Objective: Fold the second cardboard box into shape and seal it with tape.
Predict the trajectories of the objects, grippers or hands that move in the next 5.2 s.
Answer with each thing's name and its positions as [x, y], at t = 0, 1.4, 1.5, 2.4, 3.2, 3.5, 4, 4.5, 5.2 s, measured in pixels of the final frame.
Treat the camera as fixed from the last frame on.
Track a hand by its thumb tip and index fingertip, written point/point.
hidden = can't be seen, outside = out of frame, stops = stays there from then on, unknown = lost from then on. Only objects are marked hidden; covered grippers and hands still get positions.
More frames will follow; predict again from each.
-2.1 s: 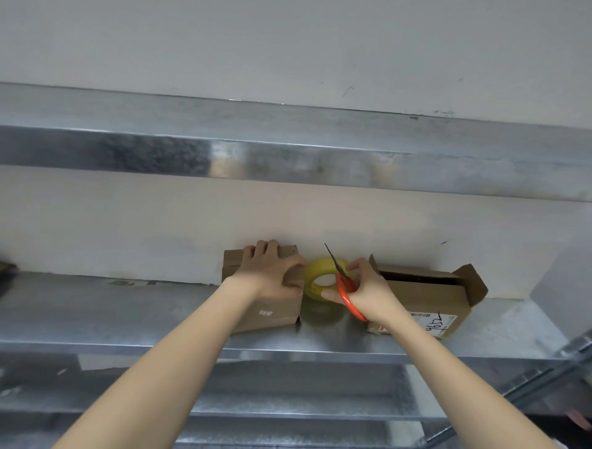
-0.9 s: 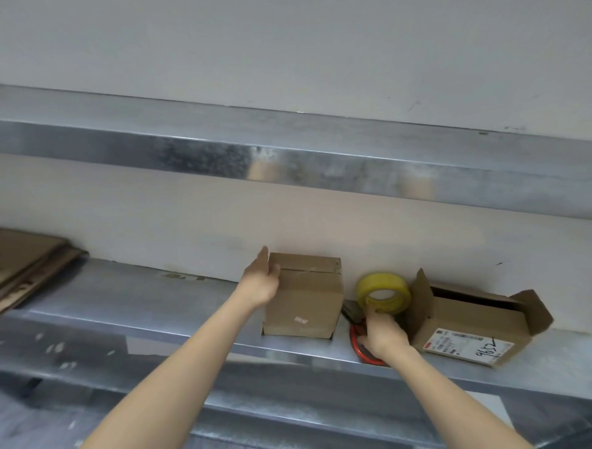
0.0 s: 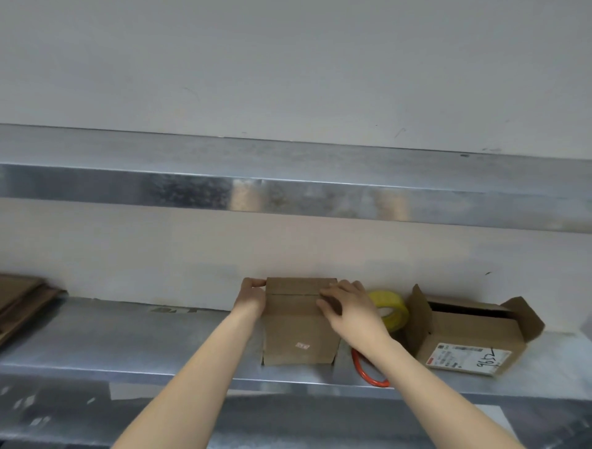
yellow tape roll: [388, 310] [374, 287] [373, 275] [370, 269] [373, 273] [373, 273] [373, 270] [377, 271] [370, 268]
left hand: [256, 296]/[264, 283] [304, 270]/[312, 264] [319, 265]/[322, 258] [345, 254]/[346, 251] [353, 249]/[354, 245] [360, 249]/[358, 242] [360, 249]/[360, 251] [350, 252]/[356, 244] [344, 239]/[357, 247]
right hand: [320, 296]/[322, 289] [371, 286]/[374, 268] [370, 277]/[375, 258] [360, 268]/[368, 250] [368, 251]/[362, 261] [366, 246]/[364, 263] [368, 253]/[370, 270] [373, 253]/[376, 266] [366, 264]/[360, 273]

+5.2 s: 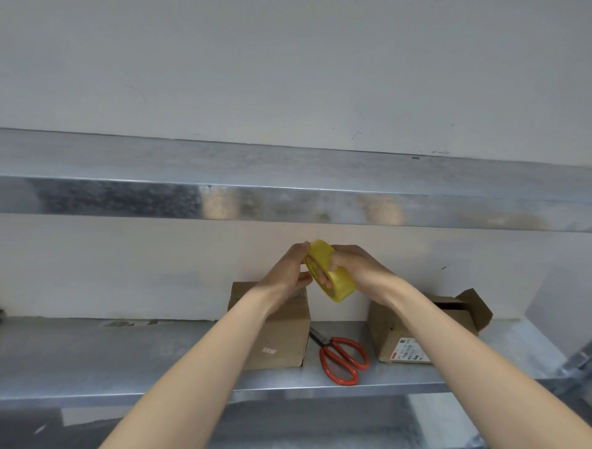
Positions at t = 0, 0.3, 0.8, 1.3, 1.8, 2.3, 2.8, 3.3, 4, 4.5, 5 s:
left hand: [305, 241]/[320, 249] [327, 242]/[332, 268] [334, 237]/[321, 264] [320, 231]/[312, 236] [310, 241]/[312, 227] [321, 243]/[317, 236] [308, 238]/[311, 238] [326, 238]/[315, 243] [330, 237]/[316, 237] [312, 235]/[318, 257] [313, 233]/[316, 249]
right hand: [326, 266]/[321, 275] [321, 251]/[322, 278] [323, 255]/[318, 275] [326, 247]/[328, 270] [325, 245]/[330, 265] [332, 244]/[332, 261] [323, 263]/[325, 273] [315, 250]/[314, 274] [329, 246]/[322, 257] [336, 259]/[332, 271] [337, 261]/[325, 266]

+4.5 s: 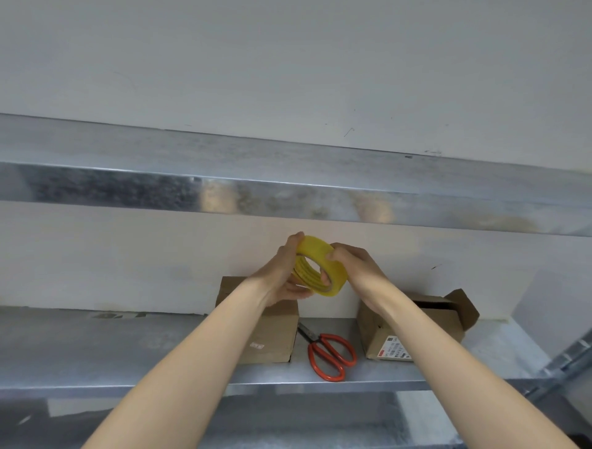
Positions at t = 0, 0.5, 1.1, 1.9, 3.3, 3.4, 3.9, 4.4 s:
left hand: [303, 231]/[308, 254] [304, 229]/[307, 246] [335, 231]/[314, 239] [318, 230]/[310, 242] [298, 229]/[301, 227] [306, 236]/[304, 222] [311, 232]/[310, 225] [304, 234]/[307, 241]
right hand: [326, 256]/[322, 268] [326, 257]/[314, 263] [327, 245]/[317, 251] [320, 246]/[322, 263] [311, 241]/[307, 255] [310, 242]/[308, 258] [312, 244]/[315, 266] [319, 244]/[321, 266]

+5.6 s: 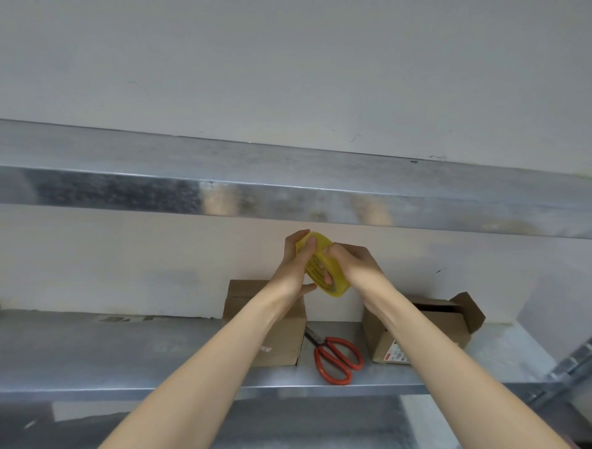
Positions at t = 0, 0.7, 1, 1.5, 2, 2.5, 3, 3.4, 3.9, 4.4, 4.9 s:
left hand: [311, 235]/[311, 230] [311, 236]/[314, 237] [304, 234]/[314, 244] [307, 227]/[315, 247] [303, 233]/[315, 253] [308, 239]/[314, 243] [322, 245]/[320, 232] [320, 249]/[313, 234] [309, 235]/[311, 234] [298, 234]/[314, 246] [295, 241]/[307, 252]
right hand: [329, 244]/[329, 266] [332, 254]/[327, 267] [327, 255]/[322, 272] [326, 251]/[321, 268] [325, 253]/[324, 271] [324, 252]/[327, 276] [329, 252]/[326, 275] [326, 253]/[320, 283] [322, 254]/[320, 278] stops

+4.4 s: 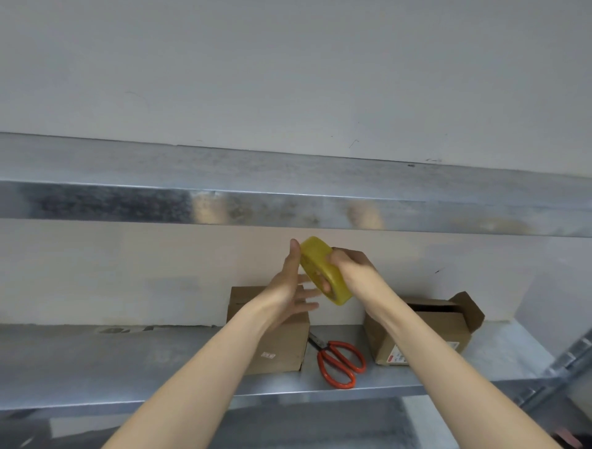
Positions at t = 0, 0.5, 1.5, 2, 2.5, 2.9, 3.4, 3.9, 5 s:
left hand: [300, 239]/[315, 251] [297, 246]/[309, 257] [299, 251]/[312, 260] [302, 239]/[318, 255] [304, 247]/[310, 247] [301, 247]/[313, 256] [312, 242]/[310, 249] [311, 249]/[310, 251] [313, 250]/[310, 255]
right hand: [326, 253]/[324, 275] [323, 257]/[323, 279] [320, 267]/[315, 282] [324, 254]/[322, 271] [326, 270]/[318, 277] [318, 264]/[311, 272] [320, 256]/[321, 274] [319, 257]/[322, 277] [318, 262]/[318, 281]

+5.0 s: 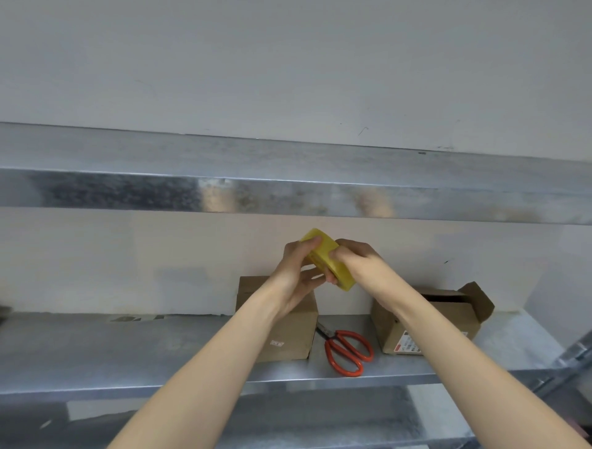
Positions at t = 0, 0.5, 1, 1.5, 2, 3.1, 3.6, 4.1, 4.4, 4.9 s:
yellow tape roll: [328, 259] [329, 258] [324, 259] [328, 260] [336, 265] [328, 263] [325, 264] [321, 261] [348, 266] [350, 266]
left hand: [322, 240]/[318, 245] [310, 226]/[316, 243] [320, 232]/[309, 231] [305, 231]/[317, 252] [318, 235]/[324, 249] [307, 237]/[319, 253] [308, 236]/[314, 249] [295, 237]/[314, 256] [331, 255]/[342, 255] [329, 256]/[341, 262]
right hand: [327, 251]/[326, 270] [334, 259]/[320, 266] [334, 249]/[331, 264] [331, 250]/[331, 266] [341, 256]/[332, 273] [329, 253]/[328, 275] [325, 255]/[321, 274] [326, 254]/[324, 259] [351, 225]/[351, 242] [362, 224]/[362, 247]

